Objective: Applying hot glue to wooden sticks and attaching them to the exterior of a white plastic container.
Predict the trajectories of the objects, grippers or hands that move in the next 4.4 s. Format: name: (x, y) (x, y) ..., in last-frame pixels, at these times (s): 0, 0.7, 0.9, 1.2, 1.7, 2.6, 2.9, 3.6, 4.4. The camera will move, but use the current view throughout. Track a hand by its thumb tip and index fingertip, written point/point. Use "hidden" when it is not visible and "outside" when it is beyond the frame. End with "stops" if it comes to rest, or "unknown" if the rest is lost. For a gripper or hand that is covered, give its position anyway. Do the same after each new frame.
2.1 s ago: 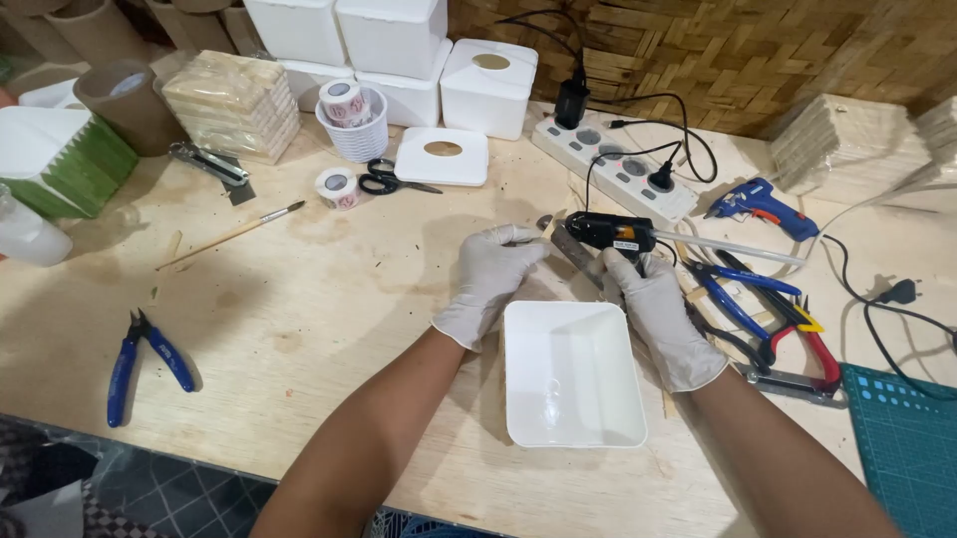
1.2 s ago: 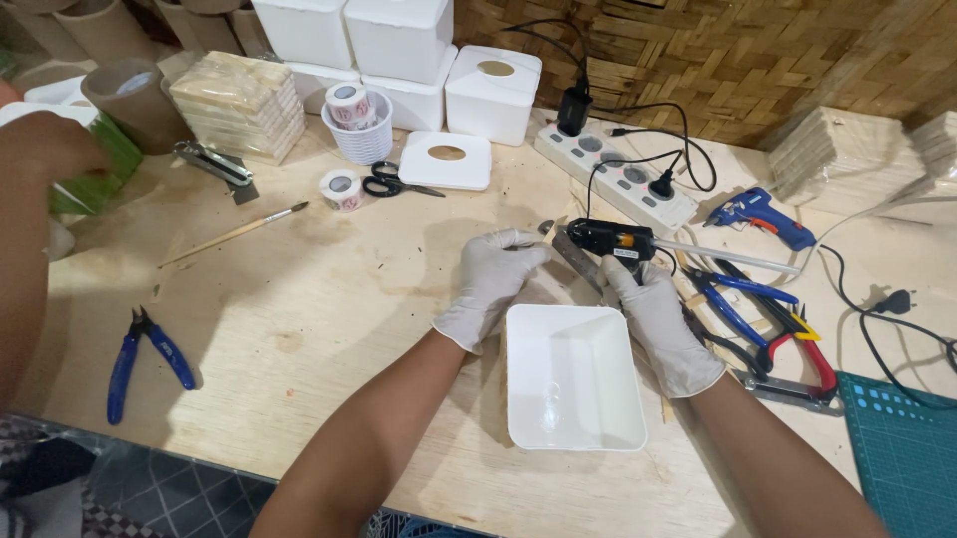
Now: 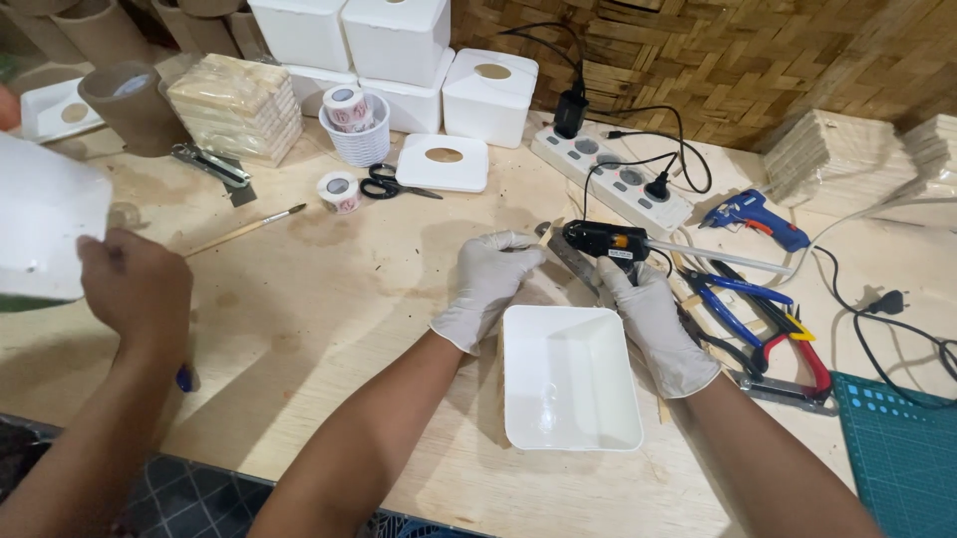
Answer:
white plastic container with stick cladding: (570, 377) (570, 377) (570, 377) (570, 377) (570, 377) (570, 377) (570, 377) (570, 377) (561, 397)
black hot glue gun: (609, 242) (598, 249) (597, 250) (598, 252) (592, 220) (524, 218) stops
pointed wooden craft stick: (541, 241) (542, 239) (542, 239) (544, 241) (427, 150) (494, 138) (580, 204) (832, 420) (764, 454)
left hand: (547, 256)/(541, 243) (543, 260)/(535, 250) (540, 262)/(536, 250) (540, 266)/(535, 255) (445, 184)/(433, 181) (506, 180)/(495, 163) (579, 261)/(568, 238) (610, 456)/(615, 450) (558, 484)/(560, 490)
right hand: (593, 262)/(600, 280) (566, 255)/(575, 274) (564, 259)/(574, 276) (566, 267)/(577, 283) (589, 248)/(590, 249) (512, 173)/(505, 167) (567, 234)/(566, 230) (764, 452)/(748, 417) (742, 491)/(749, 477)

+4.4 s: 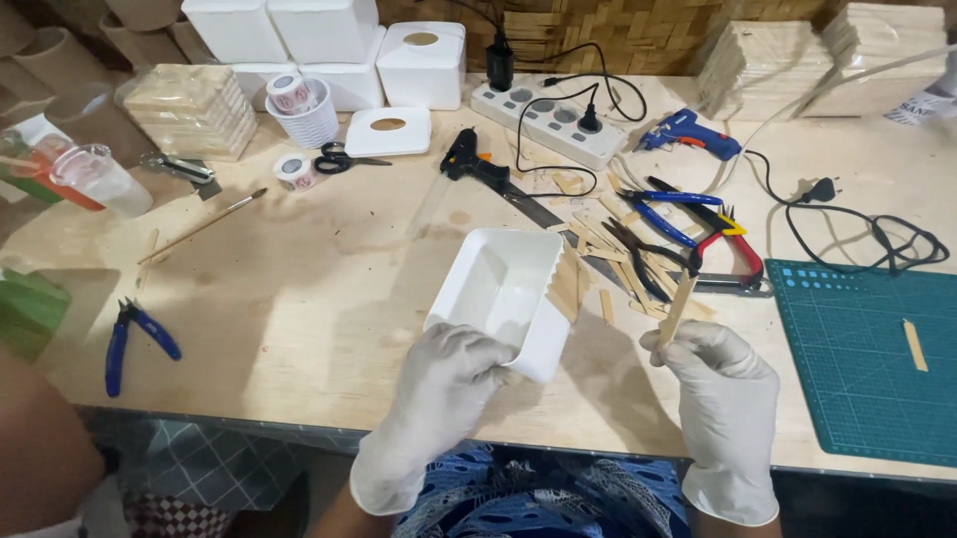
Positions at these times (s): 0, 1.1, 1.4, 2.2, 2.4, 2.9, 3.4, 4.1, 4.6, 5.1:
white plastic container with stick cladding: (508, 302) (505, 331) (501, 333) (502, 341) (503, 344) (506, 344) (504, 345) (512, 349) stops
pointed wooden craft stick: (677, 309) (503, 369) (498, 369) (505, 375) (503, 375) (505, 374) (503, 373) (521, 398) stops
left hand: (507, 370)/(508, 373) (480, 383)/(490, 338) (486, 392)/(495, 343) (482, 383)/(456, 421) (480, 382)/(464, 419) (484, 384)/(448, 422) (488, 385)/(448, 421) (494, 401)/(504, 390) (490, 402)/(499, 373) (506, 408)/(503, 384)
right hand: (662, 344)/(669, 333) (536, 369)/(533, 360) (548, 363)/(531, 362) (563, 374)/(535, 365) (555, 375)/(535, 366) (565, 376)/(540, 362) (550, 382)/(538, 364) (530, 403)/(583, 349) (533, 400)/(581, 346) (531, 412)/(592, 354)

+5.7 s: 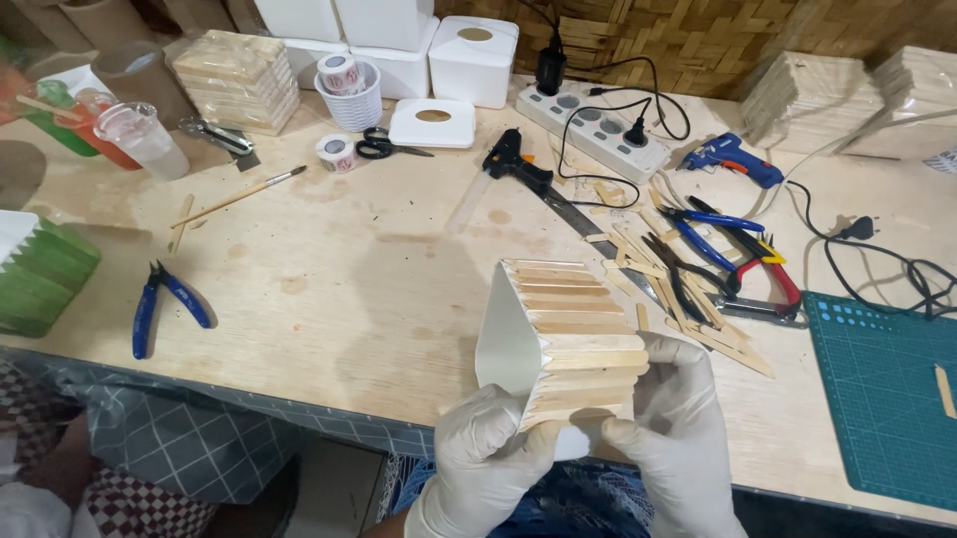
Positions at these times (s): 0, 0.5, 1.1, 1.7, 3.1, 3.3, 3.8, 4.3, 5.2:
white plastic container with stick cladding: (556, 351) (554, 356) (476, 273) (522, 227) (536, 239) (536, 239) (536, 239) (542, 248) (544, 254)
left hand: (557, 408)/(555, 397) (565, 437)/(554, 432) (497, 330)/(497, 333) (607, 274)/(572, 267) (532, 277)/(524, 259) (487, 213)/(493, 204) (467, 197)/(466, 160) (494, 208)/(504, 181) (467, 181)/(459, 158)
right hand: (607, 429)/(647, 349) (597, 422)/(649, 361) (780, 404)/(775, 400) (690, 404)/(698, 392) (692, 281)/(707, 293) (698, 280)/(707, 277) (721, 273)/(709, 285) (727, 238)/(712, 244) (694, 248)/(692, 239)

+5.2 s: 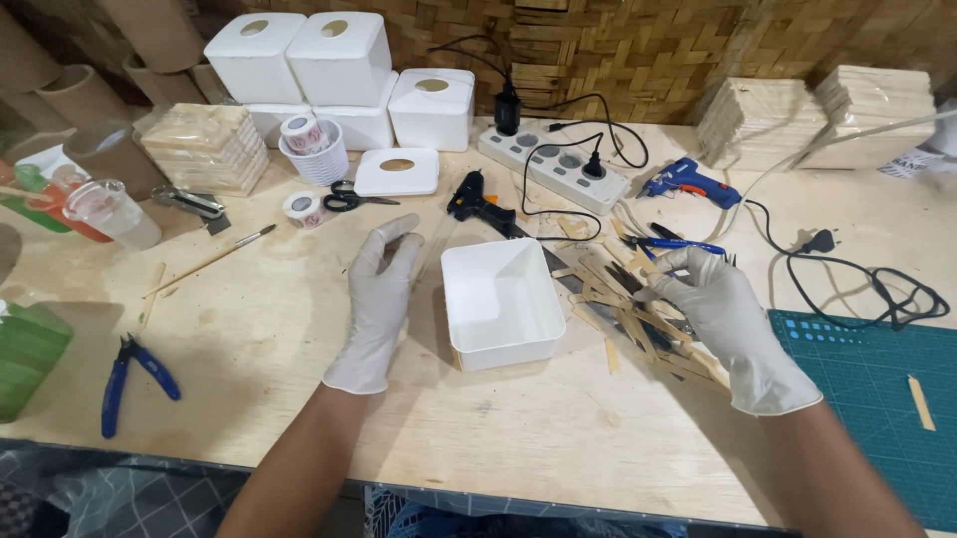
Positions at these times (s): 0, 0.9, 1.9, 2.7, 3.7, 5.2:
black hot glue gun: (477, 202) (477, 202) (477, 202) (477, 202) (490, 172) (524, 222)
pointed wooden craft stick: (646, 279) (473, 193) (424, 196) (417, 214) (386, 181) (454, 236)
left hand: (420, 237)/(410, 215) (450, 211)/(442, 194) (399, 202)/(420, 215) (411, 216)/(417, 220) (383, 197)/(378, 193) (448, 244)/(445, 235)
right hand: (644, 286)/(643, 277) (494, 204)/(489, 190) (431, 192)/(418, 182) (431, 191)/(418, 184) (472, 206)/(494, 172) (521, 241)/(537, 254)

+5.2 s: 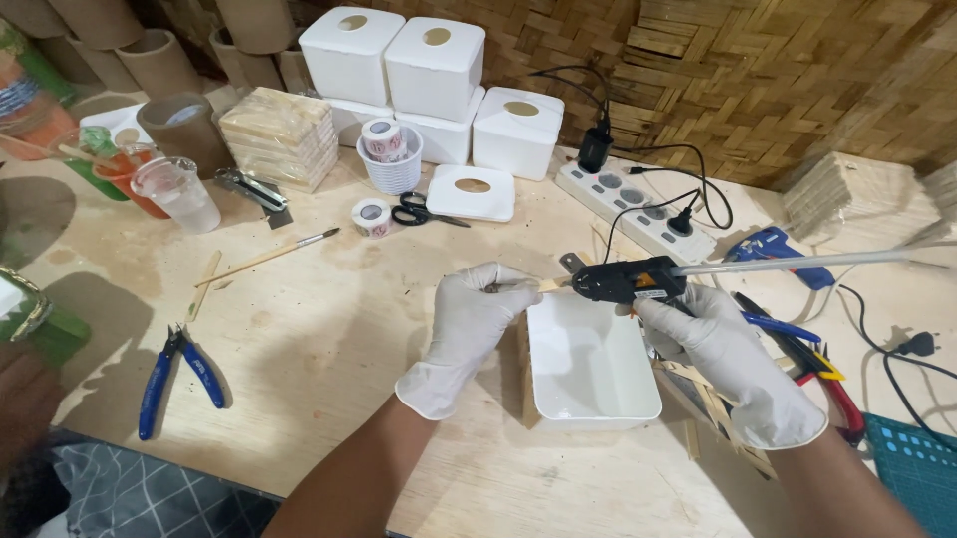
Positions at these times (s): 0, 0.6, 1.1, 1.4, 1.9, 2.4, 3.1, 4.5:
right hand: (627, 303)/(641, 320) (629, 306)/(638, 320) (629, 305)/(633, 321) (631, 306)/(637, 325) (631, 308)/(638, 333) (633, 311)/(643, 334) (634, 312)/(646, 337) (608, 321)/(626, 334)

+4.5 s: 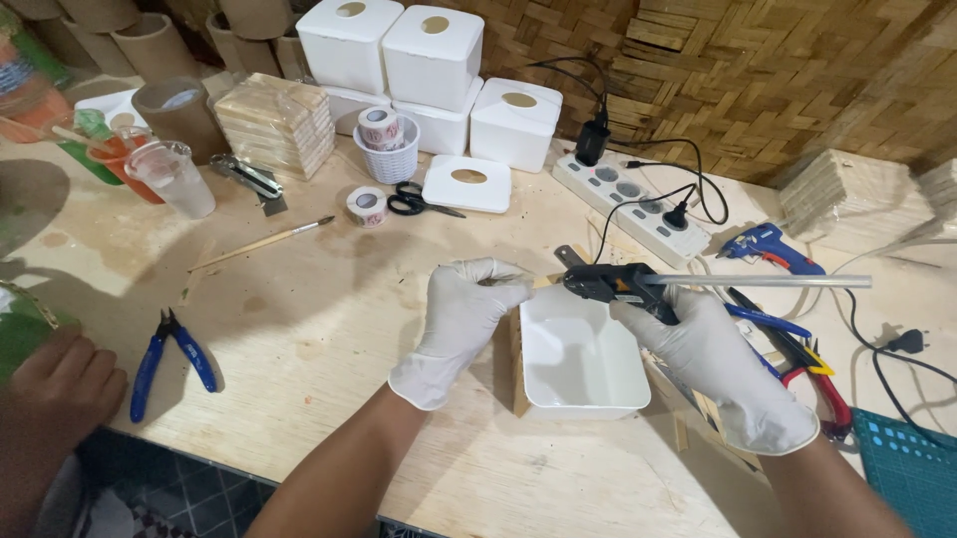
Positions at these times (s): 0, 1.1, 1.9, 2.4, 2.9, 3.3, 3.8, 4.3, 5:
white plastic container with stick cladding: (580, 353) (580, 353) (580, 353) (580, 353) (572, 343) (553, 356) (572, 417) (567, 425) (565, 425)
black hot glue gun: (619, 285) (546, 226) (556, 241) stops
pointed wooden craft stick: hidden hidden hidden hidden hidden hidden (616, 457) (601, 465) (598, 467)
pointed wooden craft stick: (544, 281) (427, 172) (704, 412) (705, 503) (750, 496) (722, 475) (620, 486) (585, 482) (583, 484)
left hand: (532, 291)/(537, 278) (416, 200)/(405, 192) (638, 388)/(644, 382) (695, 455)/(711, 451) (663, 409)/(594, 412) (595, 409)/(562, 426) (574, 495)/(576, 449) (548, 503)/(570, 431) (562, 495)/(565, 447)
right hand: (600, 311)/(618, 325) (546, 248)/(571, 230) (823, 437)/(724, 403) outside/(707, 495) (754, 529)/(741, 518) (727, 507)/(724, 476) (637, 511)/(658, 505) (619, 484)/(621, 487) (616, 495)/(618, 495)

